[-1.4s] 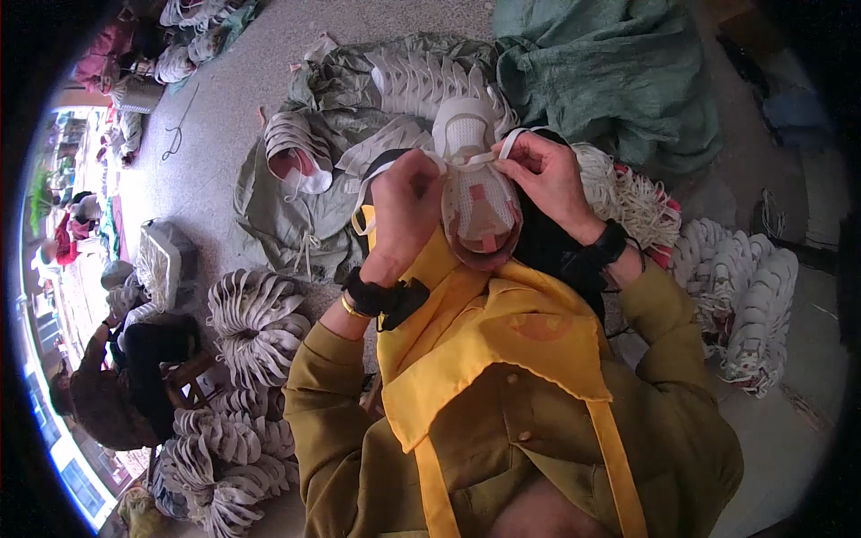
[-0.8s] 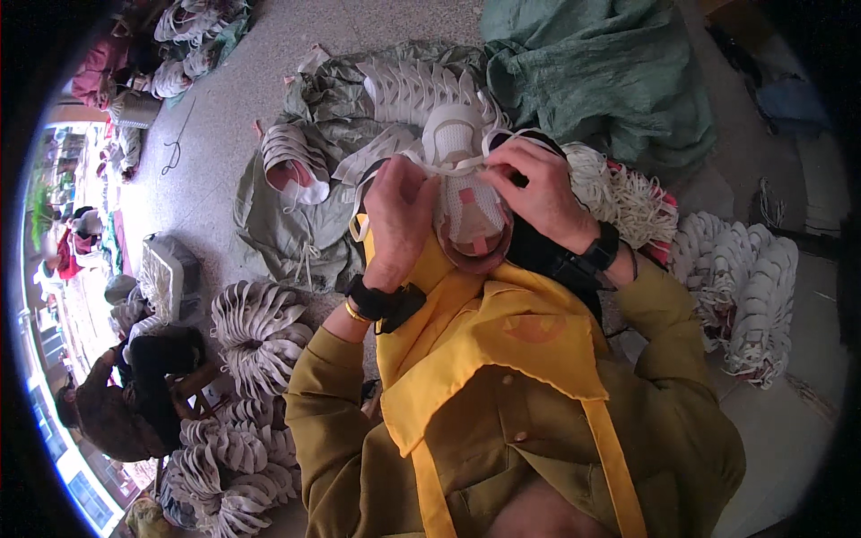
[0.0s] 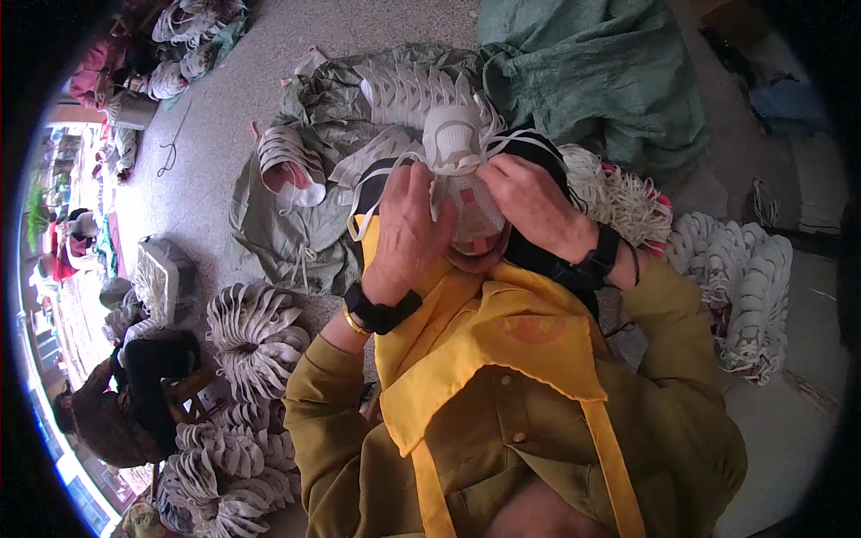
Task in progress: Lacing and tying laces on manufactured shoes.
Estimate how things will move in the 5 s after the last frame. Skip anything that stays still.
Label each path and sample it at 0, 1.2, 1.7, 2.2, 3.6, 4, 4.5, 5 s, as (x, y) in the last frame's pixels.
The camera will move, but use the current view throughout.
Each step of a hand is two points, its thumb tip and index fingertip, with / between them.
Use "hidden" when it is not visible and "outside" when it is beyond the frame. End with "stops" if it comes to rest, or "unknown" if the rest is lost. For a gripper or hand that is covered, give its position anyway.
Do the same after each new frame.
white shoelace: (455, 165) (443, 168) (454, 177) (475, 169) (457, 174) (457, 175) (461, 177) (465, 186)
left hand: (445, 201)/(431, 183) (442, 189)/(430, 183) (433, 191)/(425, 184) (475, 193)/(468, 184) (433, 181)/(427, 177) (432, 182)/(427, 174) (435, 185)/(432, 178) (436, 190)/(429, 185)
right hand: (498, 188)/(486, 175) (457, 190)/(454, 181) (487, 189)/(489, 184) (481, 130)/(478, 144) (479, 164)/(480, 154) (470, 161)/(473, 157) (484, 168)/(490, 161) (513, 194)/(520, 193)

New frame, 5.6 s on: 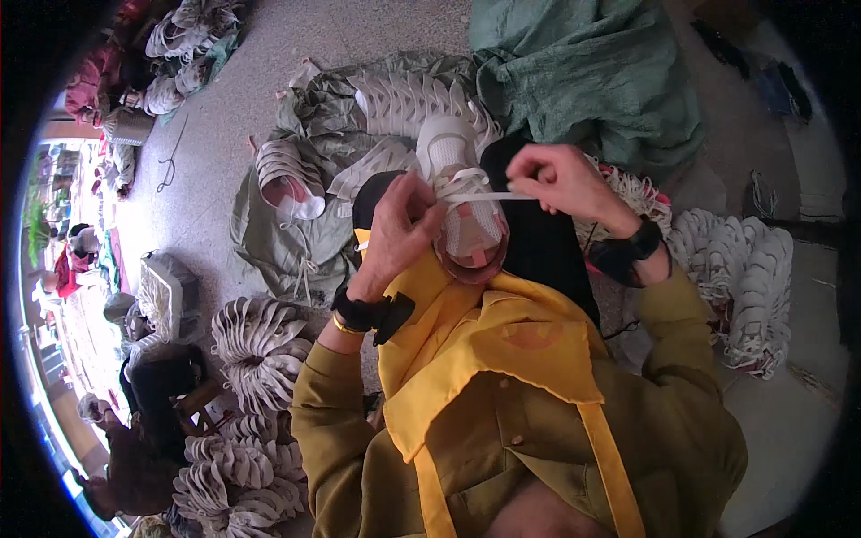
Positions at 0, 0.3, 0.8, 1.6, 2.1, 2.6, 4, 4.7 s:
left hand: (442, 208)/(429, 203) (444, 213)/(432, 214) (436, 220)/(427, 222) (408, 235)/(398, 233) (393, 226)/(387, 228) (343, 246)/(335, 250) (199, 291)/(195, 296) (193, 293)/(191, 297)
right hand: (520, 189)/(521, 183) (474, 184)/(472, 170) (481, 195)/(480, 175) (484, 203)/(485, 188) (503, 194)/(500, 190) (554, 194)/(550, 186) (661, 173)/(659, 168) (673, 171)/(674, 173)

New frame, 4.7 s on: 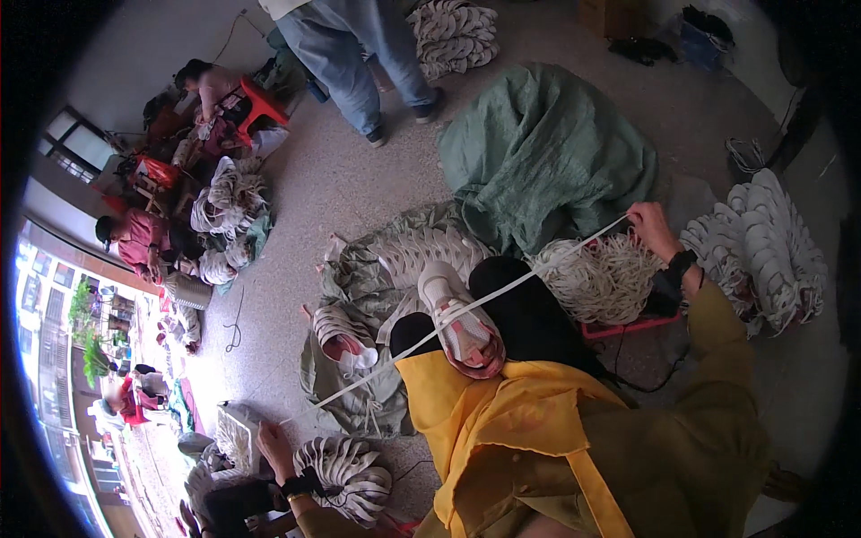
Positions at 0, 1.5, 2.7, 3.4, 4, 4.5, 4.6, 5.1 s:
left hand: (274, 426)/(273, 429) (439, 359)/(433, 360) (435, 344)/(431, 344) (433, 343)/(429, 344) (438, 332)/(433, 337) stops
right hand: (632, 210)/(634, 211) (501, 311)/(507, 307) (480, 293)/(470, 282) (475, 307)/(469, 298) (485, 304)/(490, 290) (488, 301)/(501, 290) (488, 302)/(500, 292) (488, 310)/(480, 300)

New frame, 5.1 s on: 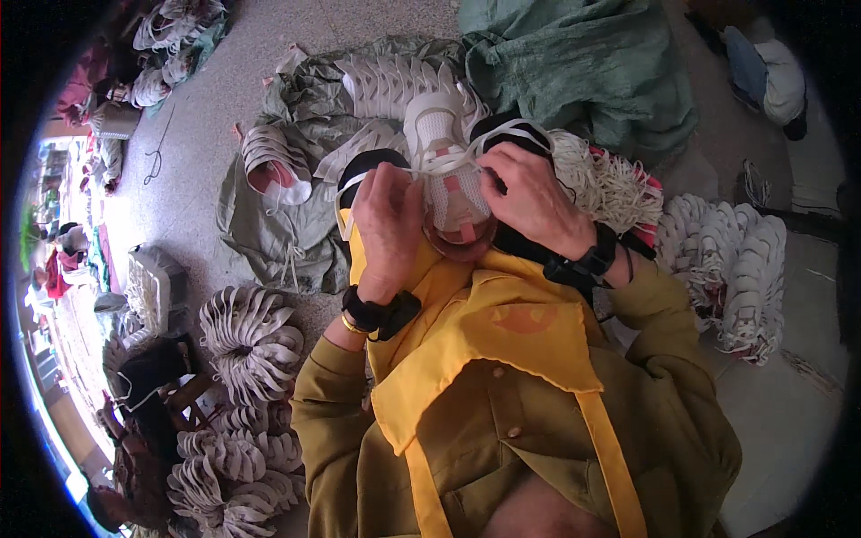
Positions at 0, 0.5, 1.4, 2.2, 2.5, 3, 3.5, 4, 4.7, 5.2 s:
white shoelace: (447, 163) (442, 163) (424, 167) (446, 168) (453, 163) (447, 176) (447, 175) (450, 174) (452, 186) (457, 179)
left hand: (414, 185)/(404, 185) (431, 201)/(415, 190) (423, 196)/(413, 189) (437, 197)/(427, 190) (469, 198)/(463, 185) (351, 211)/(346, 214) (345, 218)/(330, 202) (416, 202)/(408, 192) (410, 182)/(405, 172) (429, 204)/(415, 200)
right hand: (487, 176)/(481, 160) (490, 182)/(479, 171) (439, 188)/(433, 177) (496, 164)/(501, 171) (475, 165)/(479, 173) (569, 149)/(573, 161) (569, 156)/(562, 153) (493, 176)/(494, 173) (504, 189)/(508, 191) (501, 156)/(500, 141)

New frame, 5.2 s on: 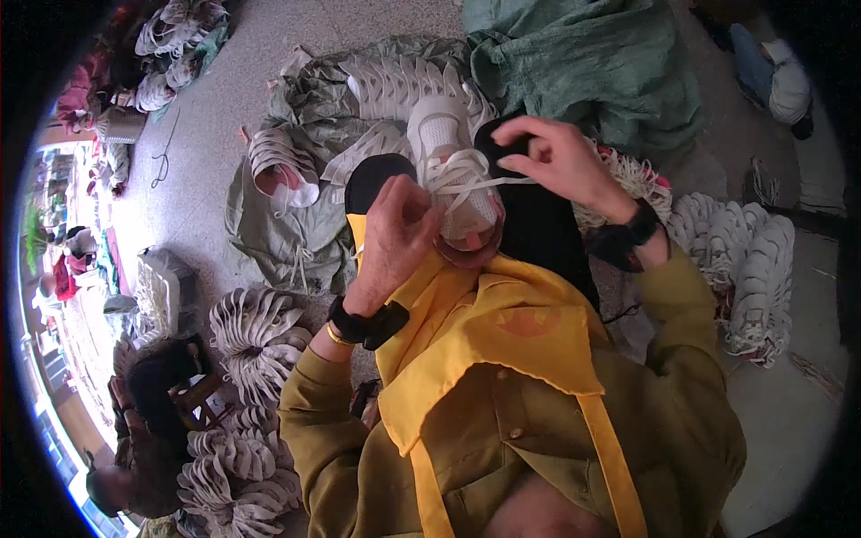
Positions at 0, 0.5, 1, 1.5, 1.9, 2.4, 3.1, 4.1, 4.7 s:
left hand: (435, 209)/(421, 206) (440, 216)/(425, 218) (381, 246)/(368, 251) (396, 241)/(382, 241) (392, 220)/(382, 225) (396, 229)/(383, 229) (402, 243)/(392, 247) (437, 231)/(432, 231) (438, 215)/(432, 213)
right hand: (507, 161)/(506, 144) (484, 180)/(488, 171) (478, 187)/(481, 163) (498, 199)/(504, 186) (495, 199)/(498, 186) (504, 201)/(506, 188) (484, 133)/(489, 126) (564, 142)/(574, 161) (485, 189)/(493, 183)

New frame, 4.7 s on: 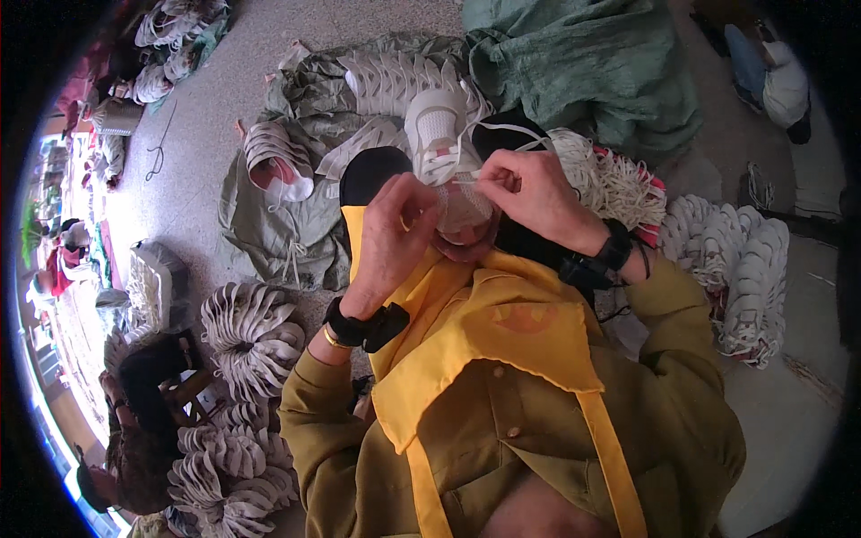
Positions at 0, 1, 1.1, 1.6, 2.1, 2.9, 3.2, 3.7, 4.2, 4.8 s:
white shoelace: (459, 175) (452, 172) (451, 172) (449, 170) (447, 169) (444, 169) (438, 181) (431, 187) (435, 184) (464, 179)
left hand: (433, 209)/(427, 206) (438, 206)/(434, 199) (438, 205)/(434, 199) (438, 200)/(433, 194) (433, 193)/(429, 184) (433, 179)/(425, 178) (352, 210)/(348, 211) (242, 299)/(242, 301) (334, 216)/(332, 207) (432, 200)/(437, 187)
right hand: (481, 183)/(489, 178) (475, 184)/(479, 180) (476, 183)/(480, 180) (474, 180)/(474, 180) (470, 178)/(469, 175) (460, 173)/(465, 166) (481, 162)/(490, 156) (456, 157)/(453, 150) (474, 175)/(481, 166) (520, 176)/(528, 171)

